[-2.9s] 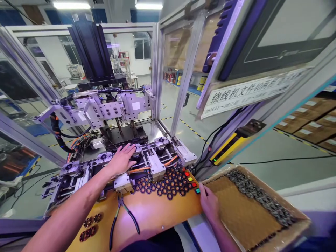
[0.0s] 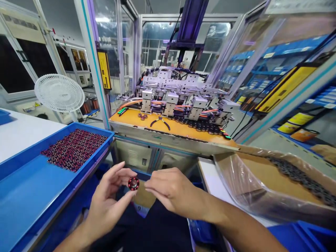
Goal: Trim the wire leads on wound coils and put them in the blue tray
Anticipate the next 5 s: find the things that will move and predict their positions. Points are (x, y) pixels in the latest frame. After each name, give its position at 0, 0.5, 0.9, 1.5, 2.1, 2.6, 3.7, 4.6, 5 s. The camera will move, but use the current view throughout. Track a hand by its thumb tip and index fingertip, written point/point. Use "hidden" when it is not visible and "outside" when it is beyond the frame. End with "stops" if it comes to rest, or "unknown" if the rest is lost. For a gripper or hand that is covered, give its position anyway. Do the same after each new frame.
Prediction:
red wire-wound ring coil: (133, 184) (148, 169) (152, 165) (149, 169) (148, 171) (148, 175) (152, 178) (152, 176) (149, 175)
left hand: (133, 188)/(125, 162) (146, 176)/(139, 155) (148, 175)/(144, 153) (146, 177)/(145, 163) (147, 181)/(148, 170) (146, 182)/(149, 173) (149, 186)/(152, 178) (151, 186)/(153, 175) (147, 185)/(151, 177)
right hand: (146, 189)/(146, 195) (157, 198)/(155, 195) (153, 166)/(156, 173) (155, 169)/(157, 180) (152, 171)/(156, 179) (154, 173)/(160, 178) (154, 178)/(155, 181) (156, 178)/(157, 184) (162, 181)/(162, 178)

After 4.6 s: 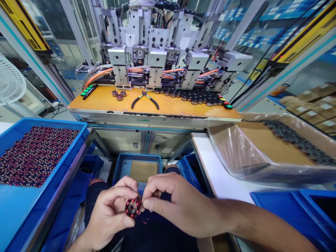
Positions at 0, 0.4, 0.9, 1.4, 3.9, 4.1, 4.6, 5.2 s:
red wire-wound ring coil: (133, 208) (129, 210) (131, 214) (135, 202) (133, 196) (128, 195) (135, 209) (125, 195)
left hand: (134, 223)/(137, 198) (127, 226)/(135, 201) (127, 232)/(138, 207) (142, 228)/(139, 183) (133, 209)/(137, 193) (130, 227)/(121, 203) (133, 210)/(142, 205) (130, 201)/(117, 193)
right hand: (142, 201)/(145, 212) (153, 206)/(151, 199) (141, 221)/(142, 217) (146, 205)/(142, 209) unknown

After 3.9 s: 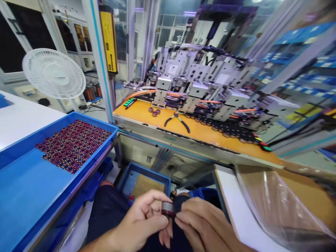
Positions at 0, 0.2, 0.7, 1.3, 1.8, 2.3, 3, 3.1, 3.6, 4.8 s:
red wire-wound ring coil: (168, 209) (168, 204) (173, 222) (165, 204) (162, 196) (166, 200) (175, 202) (173, 204) (172, 201) (162, 196)
left hand: (168, 221)/(171, 207) (168, 238)/(163, 210) (170, 223)/(173, 221) (166, 213)/(158, 199) (162, 206)/(159, 198) (167, 212)/(163, 203) (170, 216)/(166, 193) (175, 215)/(173, 195) (169, 209)/(176, 196) (162, 203)/(164, 194)

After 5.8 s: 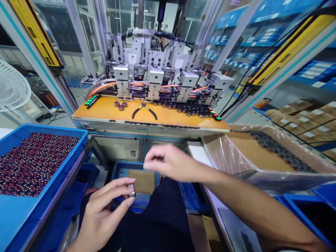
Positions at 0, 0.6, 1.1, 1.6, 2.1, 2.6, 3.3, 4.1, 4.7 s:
red wire-wound ring coil: (131, 190) (114, 188) (114, 183) (121, 181) (121, 182) (121, 183) (124, 189) (122, 190) (119, 189)
black and green wire cutters: (144, 109) (144, 109) (160, 137) (147, 207) (143, 203) (141, 197) (152, 205) (144, 206) (145, 196)
left hand: (129, 198)/(134, 193) (114, 196)/(117, 192) (114, 189)/(116, 185) (121, 189)/(124, 183) (121, 191)/(123, 185) (120, 191)/(122, 185) (118, 199)/(111, 190) (116, 200)/(110, 191) (116, 197)/(112, 187)
right hand: (144, 164)/(147, 166) (131, 115)/(143, 107) (164, 149)/(156, 136) (156, 237)/(139, 197) (148, 226)/(132, 192) (144, 215)/(135, 206) (156, 232)/(141, 207) (148, 237)/(135, 225) (146, 218)/(139, 213)

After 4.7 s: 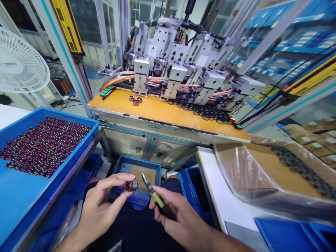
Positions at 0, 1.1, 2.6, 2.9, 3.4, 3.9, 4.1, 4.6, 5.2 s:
red wire-wound ring coil: (131, 185) outside hidden hidden hidden hidden hidden hidden hidden
red wire-wound ring coil: (135, 103) (135, 103) (131, 100) (126, 118) (137, 176) (138, 184) (143, 189) (143, 192) (142, 195)
black and green wire cutters: (156, 197) (161, 109) (159, 104) (164, 109) stops
left hand: (127, 193)/(125, 183) outside (136, 99)/(129, 93) (132, 123)/(118, 107) (134, 184)/(124, 153) (136, 190)/(126, 163) (137, 194)/(129, 170) (138, 197)/(135, 173) (143, 203)/(145, 188)
right hand: (156, 220)/(148, 213) (160, 112)/(163, 109) (155, 104)/(159, 103) (162, 99)/(165, 94) (156, 191)/(161, 203) (154, 226)/(151, 199) (150, 196)/(156, 192) (156, 190)/(158, 199) (154, 185)/(159, 198)

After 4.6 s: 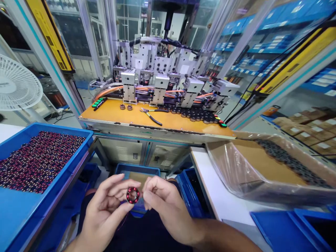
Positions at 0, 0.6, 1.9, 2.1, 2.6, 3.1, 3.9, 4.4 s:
red wire-wound ring coil: (133, 195) (132, 200) (134, 208) (136, 210) (134, 215) (133, 220) (135, 218) (143, 208)
left hand: (128, 201)/(123, 178) (133, 207)/(134, 191) (133, 216)/(136, 197) (135, 218)/(138, 200) (134, 225)/(136, 202) (132, 244)/(137, 214) (132, 233)/(141, 210) (142, 226)/(145, 195)
right hand: (142, 192)/(147, 201) (142, 187)/(148, 199) (139, 199)/(148, 197) (140, 204)/(143, 206) (140, 207)/(143, 217) (143, 224)/(146, 233) (146, 220)/(143, 221) (152, 207)/(148, 212)

